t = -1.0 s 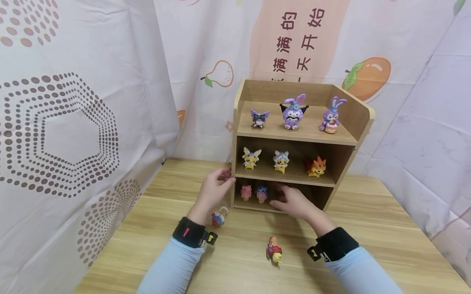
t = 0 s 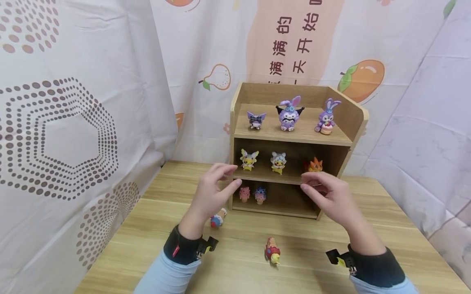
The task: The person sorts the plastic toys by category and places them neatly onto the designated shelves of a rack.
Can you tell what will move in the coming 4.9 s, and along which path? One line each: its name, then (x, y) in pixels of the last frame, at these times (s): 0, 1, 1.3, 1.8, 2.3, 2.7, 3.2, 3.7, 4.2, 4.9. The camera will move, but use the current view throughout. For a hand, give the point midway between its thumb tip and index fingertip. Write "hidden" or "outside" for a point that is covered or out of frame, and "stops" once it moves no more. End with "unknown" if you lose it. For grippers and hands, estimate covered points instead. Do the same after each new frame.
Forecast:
left hand: (242, 176) (260, 192) (266, 199) (272, 214) (278, 231) (282, 243) (281, 253) (282, 261) (279, 261) (277, 259)
right hand: (309, 184) (353, 166) (348, 167) (340, 172) stops

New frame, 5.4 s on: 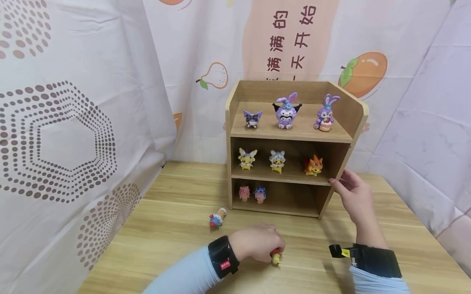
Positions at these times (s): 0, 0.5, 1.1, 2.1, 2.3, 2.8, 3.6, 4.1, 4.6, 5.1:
yellow and red figurine: (276, 256) (281, 244) (281, 224) (284, 212) (284, 210) (284, 204) (283, 198) (281, 195) (279, 193) (277, 193)
left hand: (274, 259) (288, 252) (289, 229) (290, 215) (291, 213) (290, 207) (289, 198) (287, 195) (284, 193) (283, 191)

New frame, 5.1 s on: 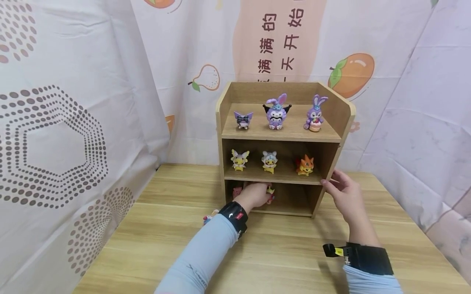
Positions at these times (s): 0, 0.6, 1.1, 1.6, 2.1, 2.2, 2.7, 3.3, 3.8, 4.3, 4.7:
left hand: (276, 191) (276, 191) (276, 189) (276, 189) (270, 197) (270, 198) (261, 200) (242, 204) (225, 210) (217, 221) (215, 225)

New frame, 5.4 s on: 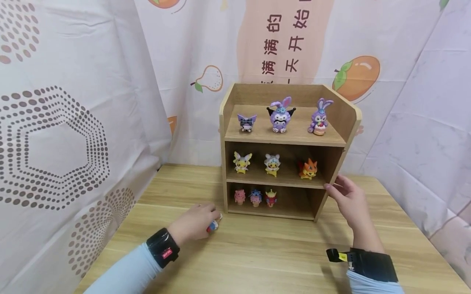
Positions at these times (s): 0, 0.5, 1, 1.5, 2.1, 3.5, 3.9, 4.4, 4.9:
white, blue and red figurine: (213, 225) (215, 225) (214, 222) (213, 221) (224, 215) (257, 217) (271, 217) (284, 214) (290, 212)
left hand: (216, 228) (217, 226) (217, 224) (219, 223) (230, 220) (264, 218) (279, 218) (291, 216) (297, 213)

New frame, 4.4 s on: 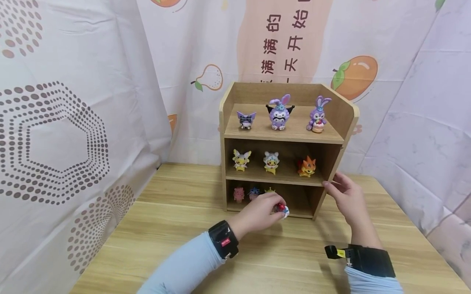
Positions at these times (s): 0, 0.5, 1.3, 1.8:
white, blue and red figurine: (283, 209) (289, 207) (293, 204) (291, 199)
left hand: (290, 213) (296, 211) (300, 206) (299, 201)

